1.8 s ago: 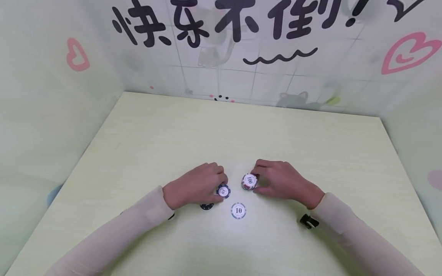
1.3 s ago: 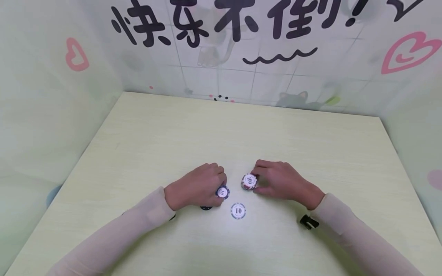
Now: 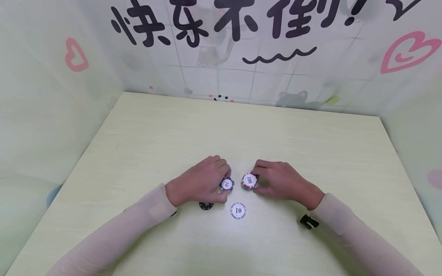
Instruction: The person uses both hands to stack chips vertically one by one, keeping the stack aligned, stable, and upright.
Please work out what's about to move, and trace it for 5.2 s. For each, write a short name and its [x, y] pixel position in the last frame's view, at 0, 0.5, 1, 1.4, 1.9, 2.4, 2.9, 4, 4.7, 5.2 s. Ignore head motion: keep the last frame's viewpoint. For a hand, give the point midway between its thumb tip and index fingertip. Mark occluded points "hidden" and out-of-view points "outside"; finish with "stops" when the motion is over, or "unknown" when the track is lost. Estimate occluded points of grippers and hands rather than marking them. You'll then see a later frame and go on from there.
dark blue poker chip with white center: [227, 184] [230, 183] [232, 182] [235, 182] [237, 180] [239, 180] [242, 177] [250, 177] [250, 179] [250, 181]
left hand: [219, 185] [221, 183] [224, 182] [227, 182] [230, 181] [232, 180] [235, 178] [243, 178] [243, 179] [238, 185]

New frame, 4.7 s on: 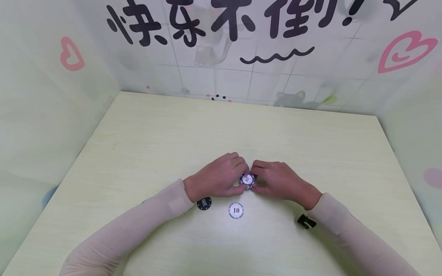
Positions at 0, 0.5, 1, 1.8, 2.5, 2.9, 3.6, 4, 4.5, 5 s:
white 10 poker chip: [236, 210] [236, 210] [236, 210] [236, 214] [235, 208] [235, 205] [236, 201] [237, 199] [241, 194] [243, 186]
left hand: [240, 179] [235, 186] [229, 210] [227, 213] [226, 207] [226, 204] [227, 199] [229, 197] [232, 192] [235, 184]

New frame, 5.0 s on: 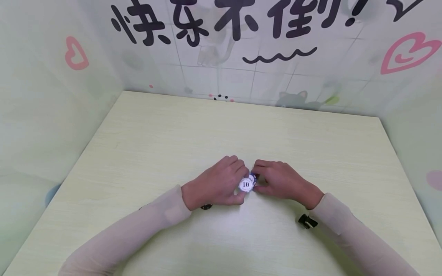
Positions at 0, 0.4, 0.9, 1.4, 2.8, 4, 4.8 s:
left hand: [237, 183] [238, 179] [240, 178] [242, 178] [214, 193] [196, 201] [200, 198]

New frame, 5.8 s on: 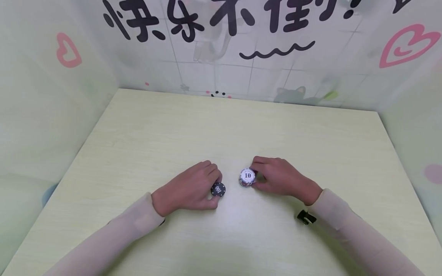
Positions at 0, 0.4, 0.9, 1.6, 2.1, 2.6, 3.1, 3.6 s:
black 100 poker chip: [218, 189] [224, 187] [228, 184] [234, 179] [239, 176] [245, 174] stops
left hand: [209, 189] [215, 187] [221, 184] [226, 179] [232, 176] [237, 174] stops

